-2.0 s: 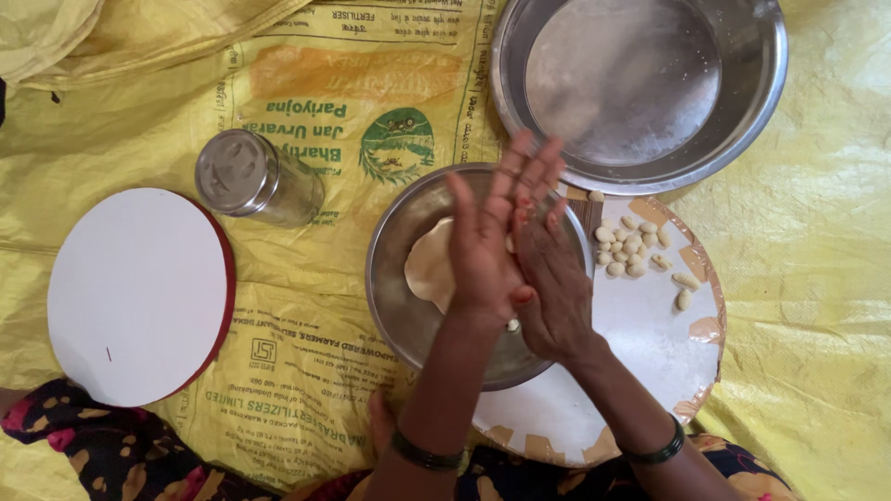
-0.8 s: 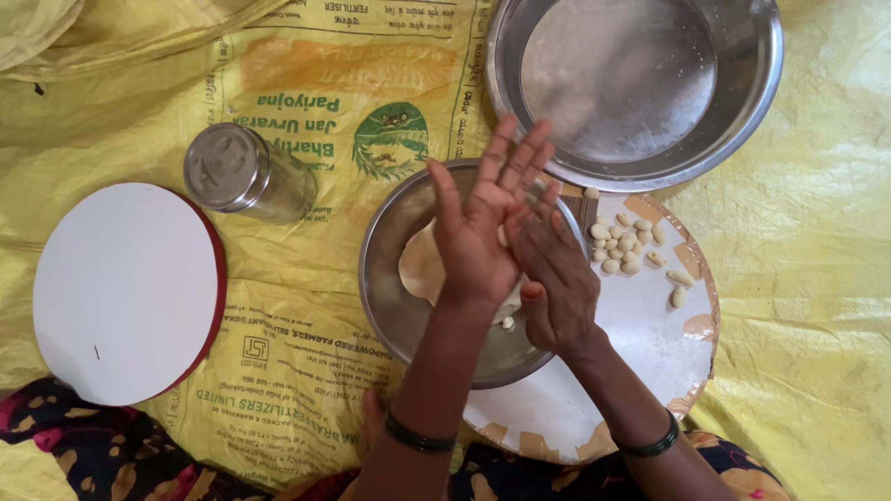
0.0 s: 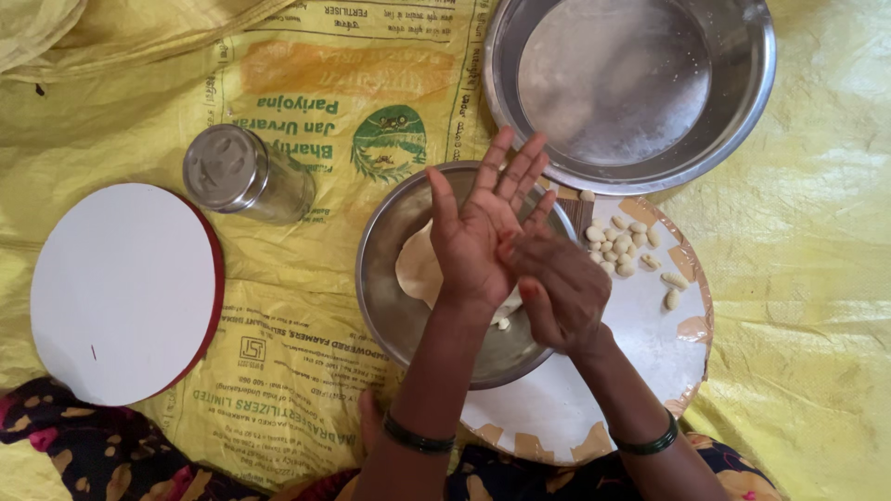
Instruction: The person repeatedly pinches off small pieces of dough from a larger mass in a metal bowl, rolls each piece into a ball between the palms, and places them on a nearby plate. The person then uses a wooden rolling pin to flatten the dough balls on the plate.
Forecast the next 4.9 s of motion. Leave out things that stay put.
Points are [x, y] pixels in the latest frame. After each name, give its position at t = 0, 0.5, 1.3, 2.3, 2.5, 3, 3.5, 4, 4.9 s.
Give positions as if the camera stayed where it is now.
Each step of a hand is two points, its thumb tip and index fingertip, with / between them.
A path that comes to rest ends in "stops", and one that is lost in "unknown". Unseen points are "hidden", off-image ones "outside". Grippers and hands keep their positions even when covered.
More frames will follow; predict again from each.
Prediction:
small steel bowl with dough: [468, 276] [468, 276] [471, 274] [401, 215] [392, 199] stops
ridged wooden board: [569, 264] [569, 264] [569, 264] [569, 264] [569, 264] [569, 274] [529, 267] stops
small dough ball: hidden hidden [617, 217] hidden hidden [633, 210] [568, 241] [546, 257] [542, 258]
left hand: [425, 174]/[514, 131] [415, 167]/[504, 122] [596, 289]/[576, 218] [469, 246]/[459, 228] [446, 247]/[443, 231] [595, 326]/[532, 269] [547, 315]/[497, 265] [543, 310]/[503, 261] [545, 311]/[500, 268]
right hand: [521, 272]/[502, 248] [522, 279]/[492, 239] [614, 216]/[615, 199] [588, 227]/[584, 218] [580, 229]/[575, 220] [633, 213]/[633, 196] [564, 244]/[564, 220] [543, 261]/[538, 245] [532, 262]/[539, 249]

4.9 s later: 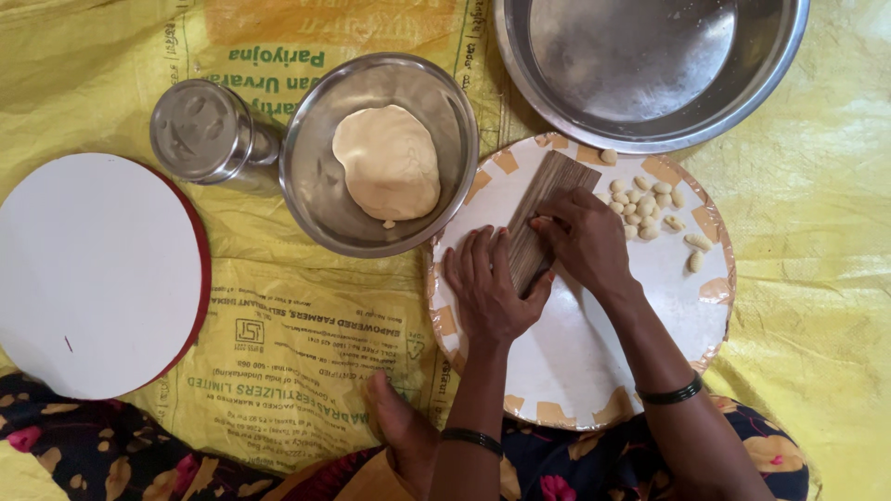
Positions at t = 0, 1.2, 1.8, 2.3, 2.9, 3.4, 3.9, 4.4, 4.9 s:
small dough ball: [544, 220] [548, 211] [550, 208] [556, 199] [563, 182] [563, 180] [680, 196] [676, 213] [671, 230]
small dough ball: [649, 232] [649, 232] [649, 232] [649, 232] [649, 232] [649, 232] [649, 232] [649, 232] [624, 221]
right hand: [534, 225]/[540, 211] [540, 208]/[575, 209] [546, 199]/[582, 204] [548, 191]/[587, 193] [558, 173]/[600, 172] [557, 196]/[562, 168] [675, 202]/[682, 190] [648, 245]/[663, 235] [623, 229]/[612, 213]

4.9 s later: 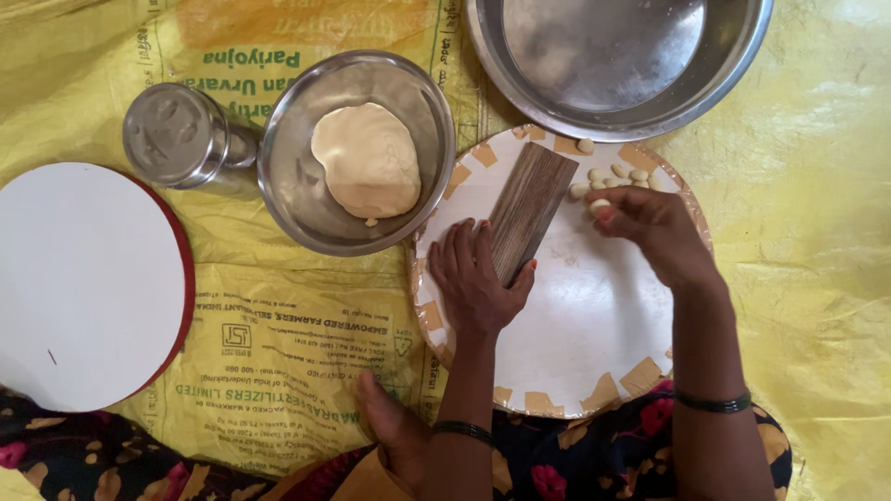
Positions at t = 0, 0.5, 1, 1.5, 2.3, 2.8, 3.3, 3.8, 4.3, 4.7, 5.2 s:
small dough ball: [600, 207] [552, 206] [550, 197] [530, 208] [521, 213] [523, 211] [524, 206] [524, 207] [527, 202] [529, 196] [534, 188]
right hand: [600, 217]/[590, 201] [544, 208]/[545, 199] [545, 200]/[541, 183] [521, 208]/[522, 198] [516, 216]/[518, 204] [514, 215]/[525, 204] [512, 206]/[543, 203] [516, 200]/[550, 199] [518, 195]/[554, 194] [523, 189]/[559, 189] [528, 181]/[565, 182]

